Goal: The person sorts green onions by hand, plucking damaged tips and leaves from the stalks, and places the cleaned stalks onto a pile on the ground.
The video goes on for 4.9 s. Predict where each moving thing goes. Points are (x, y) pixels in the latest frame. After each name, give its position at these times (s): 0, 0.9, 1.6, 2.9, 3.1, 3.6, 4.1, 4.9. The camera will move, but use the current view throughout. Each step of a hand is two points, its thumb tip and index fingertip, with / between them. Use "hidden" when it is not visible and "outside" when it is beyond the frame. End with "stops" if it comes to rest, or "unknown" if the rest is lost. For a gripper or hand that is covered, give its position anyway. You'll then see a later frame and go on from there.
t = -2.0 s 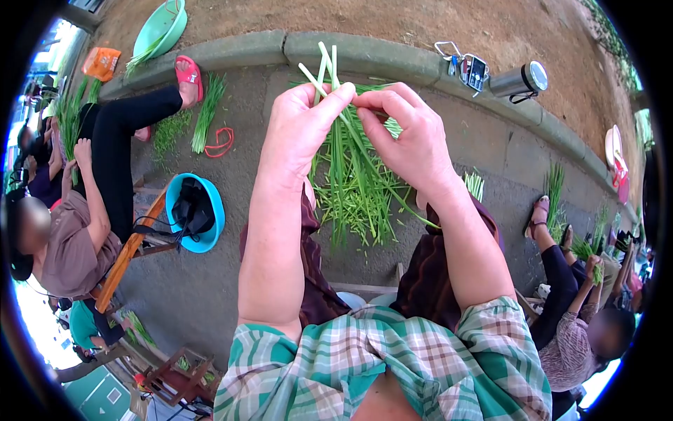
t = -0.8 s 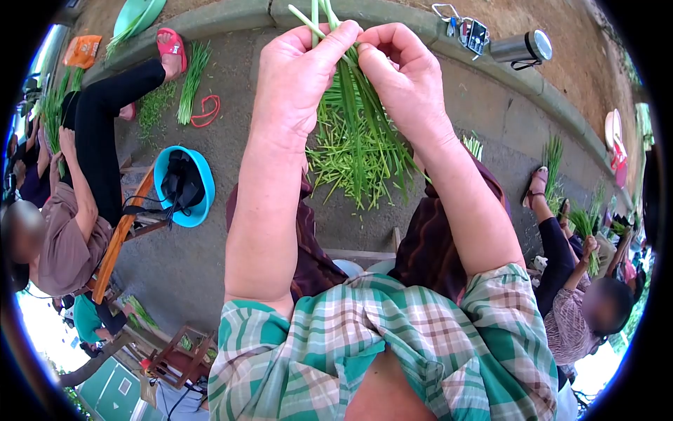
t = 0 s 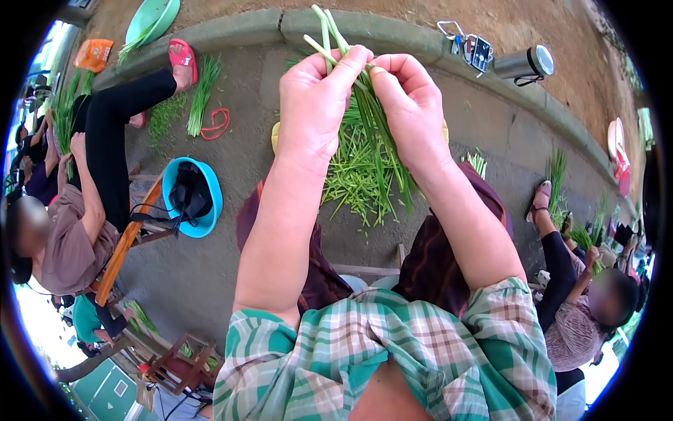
small bunch of green onions: (367, 100) (291, 66) (285, 62) (283, 58) (283, 57) (277, 56) (297, 56) (313, 56)
left hand: (364, 51)/(366, 57) (204, 38)/(213, 38) (191, 43)/(205, 40) (189, 44)/(204, 40) (187, 46)/(201, 41) (176, 54)/(192, 47) (199, 40)/(214, 34) (214, 32)/(229, 28)
right hand: (374, 73)/(374, 69) (350, 193)/(346, 183) (439, 82)/(436, 62) (445, 73)/(443, 68) (448, 61)/(445, 60) (402, 97)/(387, 92) (388, 82)/(377, 79) (389, 86)/(387, 86)

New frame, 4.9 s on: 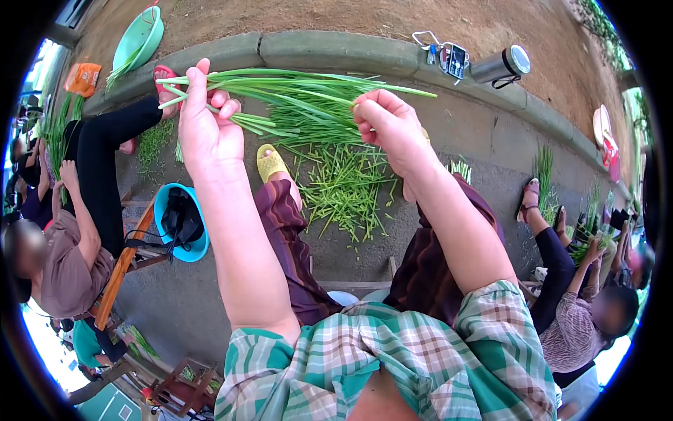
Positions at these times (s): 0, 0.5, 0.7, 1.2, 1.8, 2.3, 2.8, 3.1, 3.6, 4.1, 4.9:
small bunch of green onions: (282, 85) (291, 83) (299, 82) (262, 77) (262, 84) (258, 90) (256, 89) (256, 88) (259, 93) (254, 86) (263, 90)
left hand: (189, 69)/(204, 62) (199, 70)/(214, 63) (205, 70)/(219, 63) (155, 94)/(170, 80) (150, 95)/(167, 81) (148, 97)/(164, 81) (149, 94)/(166, 79) (150, 92)/(166, 78) (154, 93)/(167, 77) (140, 96)/(156, 77) (143, 96)/(157, 76)
right hand: (357, 107)/(356, 107) (366, 104)/(368, 102) (373, 101)/(375, 99) (417, 77)/(413, 79) (392, 101)/(386, 105) (395, 102)/(394, 112) (384, 126)/(377, 128) (380, 130)/(375, 130) (375, 142)/(373, 143) (384, 115)/(384, 119) (378, 111)/(370, 121)

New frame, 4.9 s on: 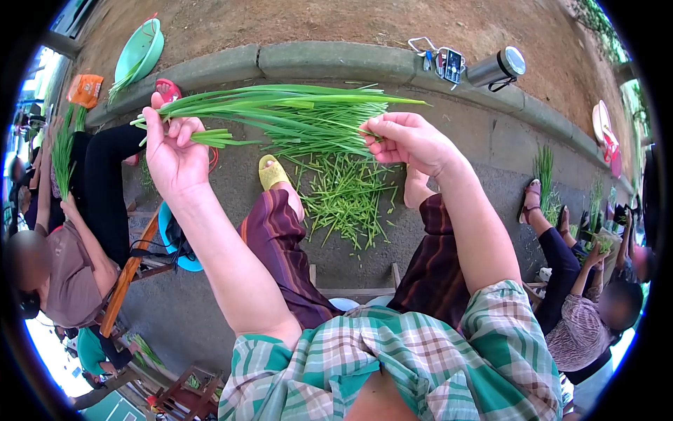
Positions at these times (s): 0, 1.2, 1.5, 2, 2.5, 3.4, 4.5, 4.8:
small bunch of green onions: (259, 105) (247, 98) (243, 108) (347, 122) (350, 142) (341, 151) (343, 128) (379, 114)
left hand: (144, 113)/(158, 93) (147, 110)/(161, 93) (166, 94)/(177, 87) (324, 83)/(331, 87) (341, 95)/(345, 91) (334, 92)/(342, 86) (305, 84)/(322, 81) (336, 80)/(347, 79)
right hand: (372, 122)/(365, 132) (384, 110)/(383, 114) (346, 209)/(342, 188) (341, 132)/(343, 113) (346, 128)/(339, 142) (346, 137)/(338, 151) (331, 136)/(338, 129) (374, 115)/(383, 114)

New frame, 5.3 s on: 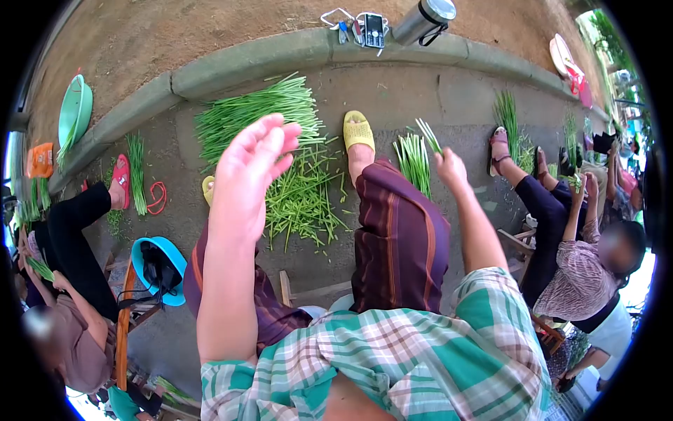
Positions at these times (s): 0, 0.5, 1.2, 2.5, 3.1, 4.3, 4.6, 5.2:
small bunch of green onions: (440, 153) (421, 171) hidden hidden hidden hidden hidden hidden
bunch of long green onion stalks: hidden hidden hidden hidden hidden (220, 133) (200, 163) (195, 164)
left hand: (274, 130)/(281, 120) (333, 183)/(356, 189) (273, 271)/(278, 249) (247, 236)/(251, 210) (263, 239)/(265, 210) (253, 182)/(239, 143) (260, 167)/(244, 137) (140, 134)/(155, 122)
right hand: (436, 154)/(443, 156) (418, 176)/(426, 172) (321, 116)/(324, 112) (299, 131)/(303, 128) (293, 127)/(298, 133) (275, 134)/(279, 151) (262, 122)/(261, 179) (219, 90)/(220, 100)

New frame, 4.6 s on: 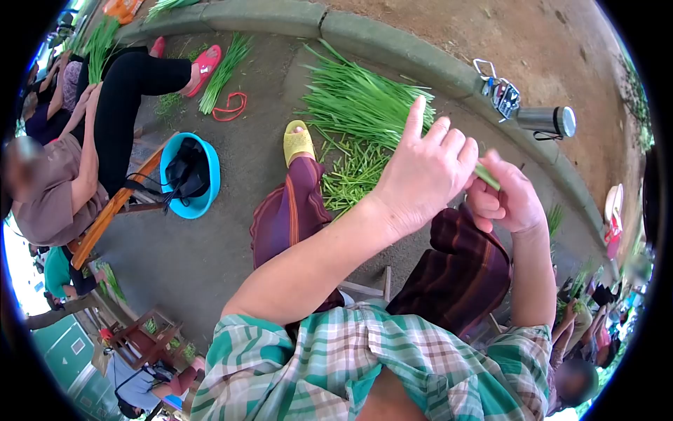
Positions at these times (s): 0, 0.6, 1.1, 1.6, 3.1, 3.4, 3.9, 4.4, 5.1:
bunch of long green onion stalks: (405, 124) (404, 121) (384, 110) (402, 113) (370, 104) (366, 98) (375, 100) (377, 100) (384, 91)
left hand: (459, 169)/(465, 140) (379, 52)/(388, 53) (348, 37)/(356, 38) (368, 47)/(377, 52) (366, 38)/(362, 36) (364, 38)/(358, 32) (370, 41)/(362, 32) (370, 37)/(365, 33) (357, 36)/(353, 25)
right hand: (495, 146)/(466, 182) (484, 97)/(464, 97) (491, 124)/(472, 125) (415, 150)/(432, 112) (457, 126)/(437, 128) (426, 164)/(418, 159) (417, 158)/(413, 154) (422, 151)/(415, 145) (445, 122)/(439, 122)

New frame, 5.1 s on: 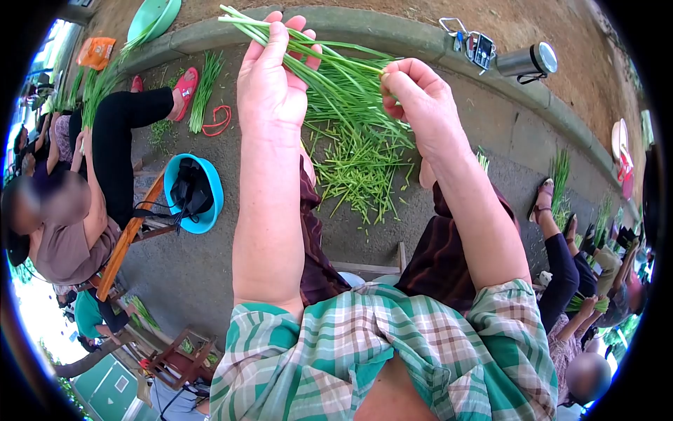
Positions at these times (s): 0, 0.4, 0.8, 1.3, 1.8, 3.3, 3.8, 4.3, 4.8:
bunch of long green onion stalks: (320, 63) (287, 68) (277, 66) (286, 65) (294, 60) (274, 63) (276, 63) (278, 61) (273, 68)
left hand: (279, 24)/(279, 16) (223, 32)/(225, 26) (205, 42)/(207, 36) (219, 33)/(223, 29) (227, 27)/(230, 21) (183, 51)/(191, 38) (181, 50)/(190, 38) (184, 47)/(192, 34) (184, 45)/(193, 28)
right hand: (388, 74)/(384, 77) (441, 53)/(434, 54) (370, 113)/(359, 116) (345, 108)/(340, 108) (344, 113)/(342, 119) (368, 135)/(377, 126) (383, 98)/(378, 93) (372, 99)/(371, 97) (424, 68)/(416, 63)

